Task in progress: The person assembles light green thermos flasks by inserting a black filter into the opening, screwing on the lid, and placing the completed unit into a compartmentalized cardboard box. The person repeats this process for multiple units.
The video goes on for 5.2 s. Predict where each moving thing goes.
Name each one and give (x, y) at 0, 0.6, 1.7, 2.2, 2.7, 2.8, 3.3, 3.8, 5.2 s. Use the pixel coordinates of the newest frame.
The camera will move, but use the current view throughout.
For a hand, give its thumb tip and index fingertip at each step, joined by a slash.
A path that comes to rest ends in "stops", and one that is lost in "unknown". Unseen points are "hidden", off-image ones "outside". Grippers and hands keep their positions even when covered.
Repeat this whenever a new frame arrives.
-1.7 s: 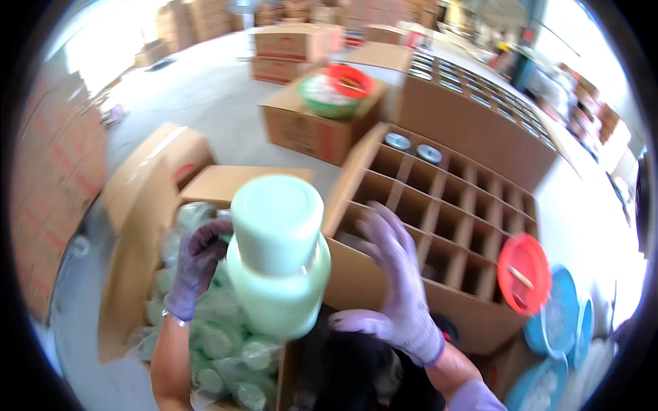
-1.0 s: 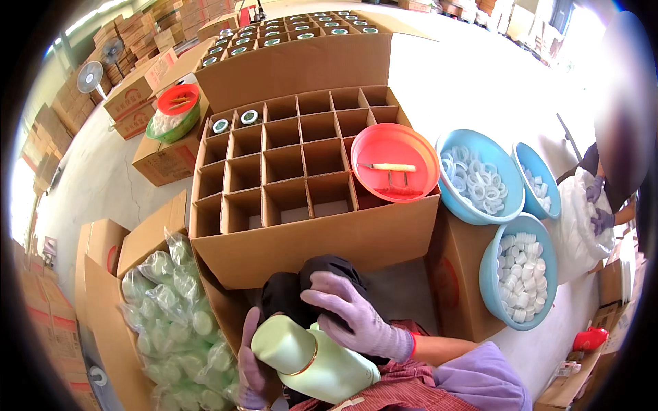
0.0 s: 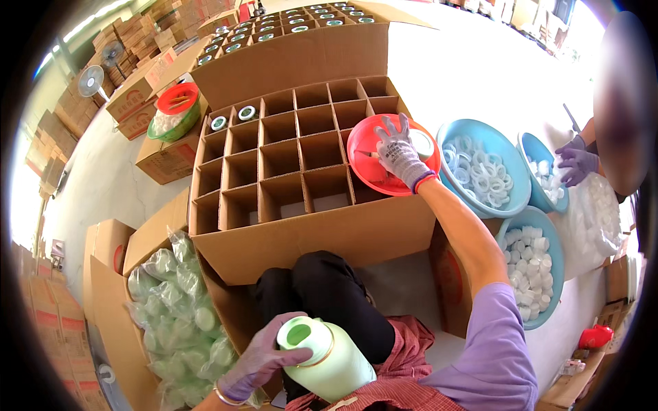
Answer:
light green thermos body: (331, 362) (227, 256) (219, 260) (235, 257) (244, 259) (245, 259) (253, 257) (334, 356) (337, 335)
yellow-handled knife: (370, 154) (287, 314) (310, 355) (312, 353) (272, 315) (275, 314) (339, 233) (384, 172) (384, 172)
green thermos base with black center: hidden hidden hidden hidden hidden hidden (291, 215) (297, 329) (276, 250)
left hand: (310, 350)/(306, 319) (275, 301)/(245, 278) (282, 295)/(235, 302) (290, 297)/(247, 301) (287, 302)/(250, 289) (286, 295)/(244, 285) (197, 326)/(196, 293) (261, 339)/(277, 320) (282, 283)/(282, 264)
right hand: (381, 152)/(382, 147) (305, 324)/(298, 313) (269, 331)/(268, 353) (276, 322)/(272, 343) (281, 328)/(290, 327) (284, 322)/(294, 318) (335, 161)/(343, 143) (314, 353)/(309, 345) (287, 266)/(266, 233)

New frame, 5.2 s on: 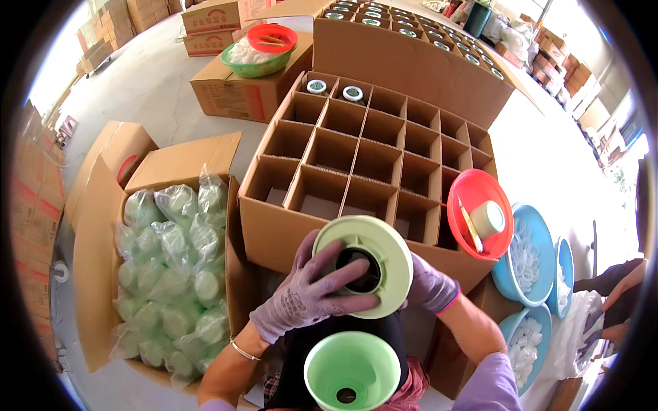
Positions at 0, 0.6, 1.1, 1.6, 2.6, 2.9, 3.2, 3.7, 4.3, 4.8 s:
light green thermos body: (352, 375) (352, 375) (352, 375) (352, 375) (270, 375) (277, 362) (346, 370) (346, 384) (346, 384) (358, 394)
green thermos base with black center: (362, 267) (354, 173) (354, 173) (354, 173) (354, 173) (354, 173) (354, 173) (314, 202) (344, 361) (353, 368)
silver glass thermos liner: (353, 95) (351, 97) (342, 91) (341, 302) (299, 370) (333, 364) (341, 355) (342, 365) hidden hidden
left hand: (349, 302)/(370, 287) (305, 194)/(297, 168) (283, 173)/(284, 162) (292, 262)/(310, 237) (259, 377)/(251, 357) (233, 350)/(227, 326) (345, 368)/(340, 337) (267, 237)/(290, 224) (340, 395)/(346, 352) (369, 396)/(355, 361)
right hand: (370, 290)/(361, 245) (346, 98)/(346, 88) (362, 97)/(359, 57) (408, 383)/(381, 315) outside/(299, 371) (325, 407)/(338, 354) (390, 323)/(394, 308) (322, 223)/(316, 185) (382, 301)/(372, 293) (338, 360)/(317, 332)

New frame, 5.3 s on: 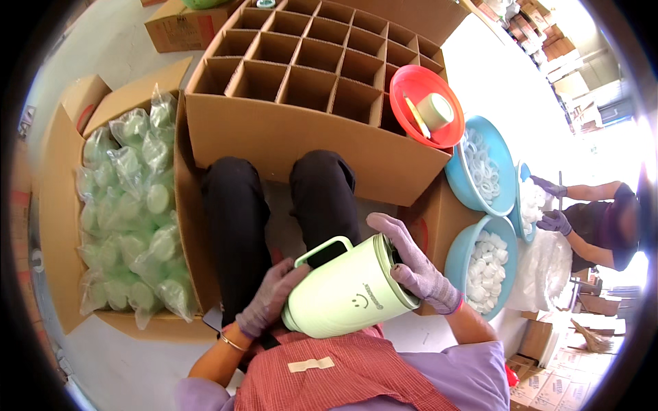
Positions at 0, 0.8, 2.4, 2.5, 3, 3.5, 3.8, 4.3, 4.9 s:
light green thermos body: (347, 290) (311, 317) (285, 197) (245, 199) (247, 205) (241, 213) (245, 228) (269, 228) (290, 269)
green thermos base with black center: (399, 270) hidden (338, 180) (274, 164) (279, 182) (284, 209) (294, 226) (328, 223) (284, 231)
red-handled pronged wrench: hidden hidden hidden hidden hidden (345, 233) (353, 252) (354, 204) (405, 108)
left hand: (305, 268)/(312, 273) (321, 278)/(329, 283) (220, 167)/(228, 163) (184, 178)/(196, 174) (191, 180)/(197, 182) (228, 166)/(228, 180) (238, 187)/(240, 193) (227, 198)/(232, 190) (258, 287)/(256, 253)
right hand: (391, 272)/(373, 228) (356, 358)/(325, 328) (408, 142)/(410, 125) (430, 130)/(427, 129) (417, 122)/(421, 115) (336, 216)/(319, 206) (348, 234)/(332, 226) (342, 220)/(349, 217) (413, 114)/(420, 111)

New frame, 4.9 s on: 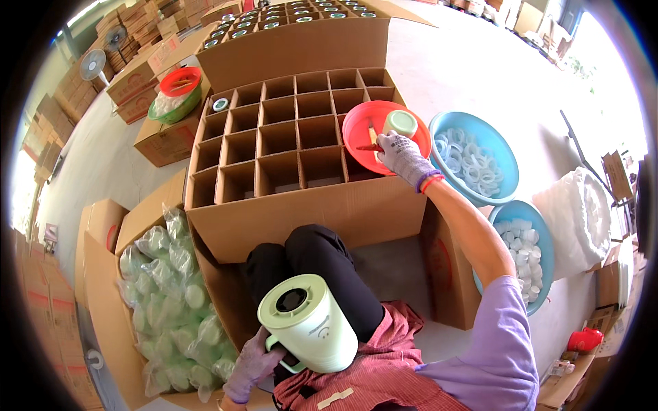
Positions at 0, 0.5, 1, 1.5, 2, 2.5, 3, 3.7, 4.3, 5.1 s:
light green thermos body: (313, 329) (254, 238) (240, 239) (271, 236) (272, 231) (255, 211) (303, 296) (297, 320) (292, 336) (292, 336)
light green cup lid: (400, 125) (385, 122) (391, 152) (391, 152) (391, 152) (375, 136) (299, 200) (290, 250) (284, 289) (284, 289)
green thermos base with black center: (292, 301) hidden hidden hidden hidden hidden (315, 344) hidden hidden hidden
silver glass thermos liner: hidden (301, 236) (277, 244) (324, 237) hidden hidden hidden hidden hidden hidden
red-handled pronged wrench: (370, 148) hidden hidden hidden hidden hidden (396, 158) stops
white thermos stopper: hidden hidden hidden hidden (349, 220) (316, 196) hidden hidden hidden hidden
clear plastic bag: (133, 261) (133, 261) (133, 261) (133, 261) (133, 261) (133, 261) (133, 261) (137, 267) (114, 238) (267, 255)
left hand: (285, 349)/(279, 323) (226, 283)/(233, 284) (218, 282)/(228, 271) (245, 278)/(252, 269) (266, 283)/(275, 276) (245, 256)/(253, 246) (267, 309)/(256, 281) (144, 271)/(144, 273) (76, 281)/(72, 260) (273, 324)/(268, 303)
right hand: (377, 151)/(384, 144) (377, 140)/(382, 103) (458, 190)/(468, 172) (489, 216)/(493, 201) (325, 237)/(347, 184) (370, 161)/(374, 119) (306, 189)/(284, 204) (258, 245)/(254, 238) (211, 239)/(184, 207) (343, 277)/(340, 260)

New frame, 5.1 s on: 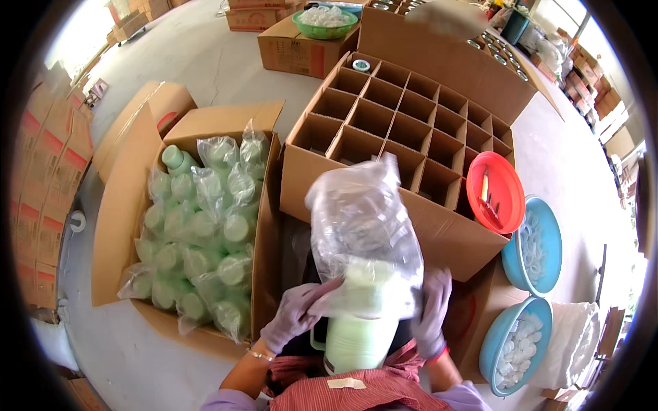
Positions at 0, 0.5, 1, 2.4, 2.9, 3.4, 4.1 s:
light green cup lid: (368, 283) (368, 283) (353, 287) hidden hidden hidden hidden
clear plastic bag: (364, 236) (352, 295) (357, 313) hidden hidden hidden hidden
light green thermos body: (182, 165) (182, 165) (182, 165) (173, 149) (182, 160) (170, 142) (163, 125)
light green cup lid: (173, 156) (173, 156) (173, 156) (166, 144) (174, 155) (170, 122) (161, 102)
left hand: (328, 303)/(336, 281) (284, 344)/(290, 328) (317, 334)/(314, 305) (170, 146)/(168, 149) (189, 166)/(191, 171) (170, 151)/(168, 151) (169, 144)/(162, 146)
right hand: (414, 290)/(422, 276) (379, 361)/(379, 352) (386, 378)/(379, 370) (250, 177)/(249, 159) (249, 179)/(248, 162) (244, 179)/(243, 158) (303, 214)/(296, 200)

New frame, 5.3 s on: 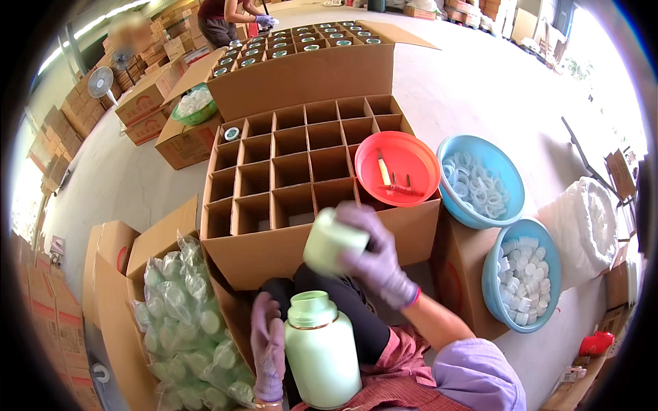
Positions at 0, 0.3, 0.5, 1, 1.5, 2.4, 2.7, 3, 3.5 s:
yellow-handled knife: (383, 171) (383, 171) (375, 187) (348, 238) (312, 303) (324, 373) (316, 362) (322, 354) (397, 277)
light green thermos body: (321, 354) (336, 358) (336, 354) (224, 302) (225, 268) (237, 260) (249, 257) (251, 257) (247, 264)
light green cup lid: (334, 244) (405, 149) (406, 152) (410, 162) stops
left hand: (281, 324)/(267, 298) (329, 335)/(317, 306) (331, 330)/(326, 310) (245, 324)/(202, 274) (285, 312)/(282, 282) (292, 308)/(250, 303) (302, 294)/(247, 288) (292, 312)/(263, 286) (263, 287)/(215, 264)
right hand: (337, 253)/(339, 222) (392, 157)/(397, 147) (382, 167)/(386, 155) (366, 146)/(373, 140) (323, 313)/(330, 308) (281, 336)/(280, 355) (288, 317)/(277, 338) (284, 317)/(279, 339) (343, 243)/(349, 248)

